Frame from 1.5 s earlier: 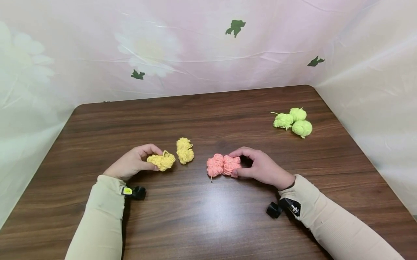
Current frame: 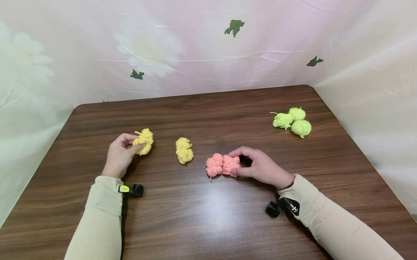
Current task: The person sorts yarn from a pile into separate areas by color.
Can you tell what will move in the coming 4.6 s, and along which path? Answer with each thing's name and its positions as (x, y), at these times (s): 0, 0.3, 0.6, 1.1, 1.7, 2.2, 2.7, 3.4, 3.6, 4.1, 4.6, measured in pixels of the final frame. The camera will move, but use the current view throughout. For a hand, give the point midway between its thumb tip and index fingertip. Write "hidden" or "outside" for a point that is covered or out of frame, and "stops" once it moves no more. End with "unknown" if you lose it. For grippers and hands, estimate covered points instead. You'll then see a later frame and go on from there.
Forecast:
large yellow yarn bundle: (143, 142) (139, 140) (136, 138) (127, 137) (117, 137) stops
left hand: (143, 142) (139, 140) (135, 139) (124, 136) (113, 136) (111, 134) (106, 130) (116, 128) (127, 129) (148, 135) (165, 139)

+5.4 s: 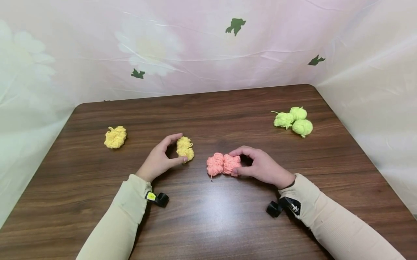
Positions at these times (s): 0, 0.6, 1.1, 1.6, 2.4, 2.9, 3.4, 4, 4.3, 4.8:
small yellow yarn ball: (186, 154) (186, 154) (185, 154) (187, 152) (173, 142) (162, 137) (145, 133) (131, 134) (126, 135) (125, 135)
left hand: (187, 147) (188, 150) (187, 153) (187, 153) (172, 142) (160, 139) (143, 135) (130, 136) (123, 137) (121, 136)

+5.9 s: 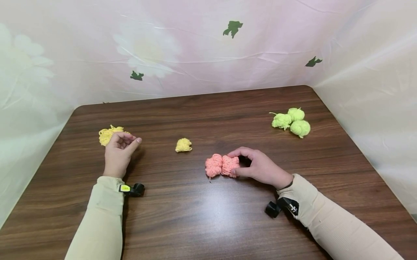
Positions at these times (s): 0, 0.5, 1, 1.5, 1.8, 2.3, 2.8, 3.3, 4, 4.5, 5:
small yellow yarn ball: (183, 145) (183, 145) (183, 145) (183, 145) (183, 145) (184, 146) (184, 145) (181, 145) (165, 147) (145, 147) (139, 148)
left hand: (136, 139) (147, 140) (152, 140) (168, 144) (175, 145) (188, 145) (187, 145) (184, 145) (167, 147) (148, 146) (141, 147)

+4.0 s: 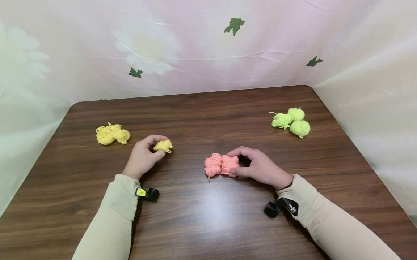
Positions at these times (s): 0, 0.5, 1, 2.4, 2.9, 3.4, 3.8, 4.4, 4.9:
small yellow yarn ball: (164, 146) (144, 145) (137, 146) (115, 146) (116, 146) (117, 144) (120, 145) stops
left hand: (166, 146) (147, 145) (140, 146) (117, 145) (117, 144) (114, 147) (120, 150) (153, 154) (179, 159)

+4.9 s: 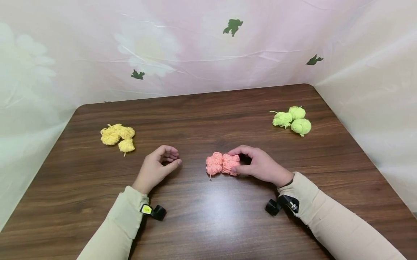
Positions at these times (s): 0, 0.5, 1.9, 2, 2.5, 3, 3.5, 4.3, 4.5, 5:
pink yarn bundle: (231, 164) (231, 164) (233, 164) (233, 163) (233, 157) (230, 148) (226, 134) (221, 121) stops
left hand: (181, 158) (200, 163) (221, 165) stops
right hand: (234, 164) (233, 164) (234, 165) (234, 164) (235, 157) (233, 148) (231, 133) (226, 120) stops

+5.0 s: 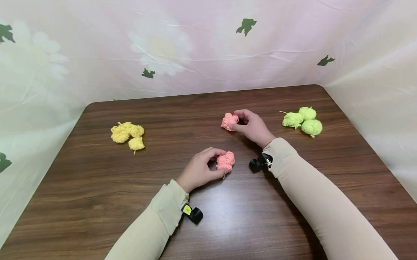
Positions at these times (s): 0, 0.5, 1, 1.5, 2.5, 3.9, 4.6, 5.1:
pink yarn bundle: (225, 162) (226, 162) (225, 162) (225, 162) (216, 147) (214, 128) (215, 122) (215, 122)
left hand: (231, 164) (231, 164) (230, 164) (230, 163) (219, 148) (218, 127) (218, 121) (219, 121)
right hand: (236, 119) (240, 120) (244, 131) (249, 153) (249, 159) stops

